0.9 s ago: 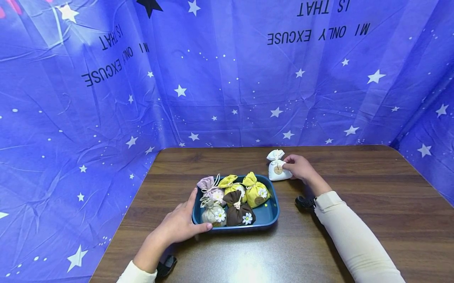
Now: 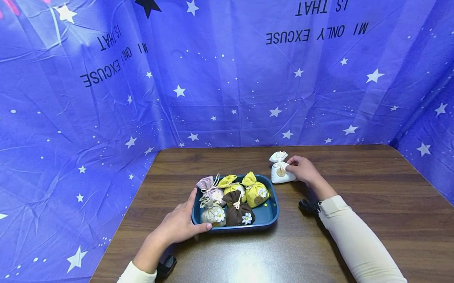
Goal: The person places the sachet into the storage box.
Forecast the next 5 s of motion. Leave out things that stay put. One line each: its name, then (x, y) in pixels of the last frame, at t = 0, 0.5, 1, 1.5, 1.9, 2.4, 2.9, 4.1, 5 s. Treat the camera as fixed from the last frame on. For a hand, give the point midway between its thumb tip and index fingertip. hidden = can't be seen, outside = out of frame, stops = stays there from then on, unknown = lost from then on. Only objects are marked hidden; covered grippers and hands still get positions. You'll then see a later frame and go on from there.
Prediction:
white drawstring sachet: (281, 170) (284, 170) (285, 170) (285, 171) (282, 175) (274, 181) (263, 190) (255, 200) (251, 205)
right hand: (288, 168) (291, 169) (293, 169) (293, 170) (290, 173) (282, 178) (271, 185) (262, 195) (259, 200)

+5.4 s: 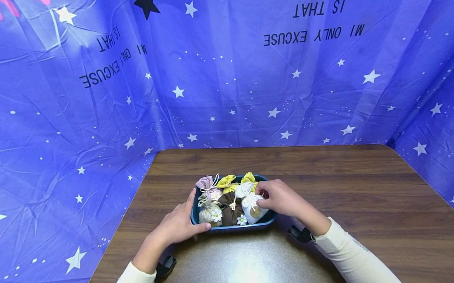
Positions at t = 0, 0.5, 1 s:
right hand: (259, 201) (267, 197) unknown

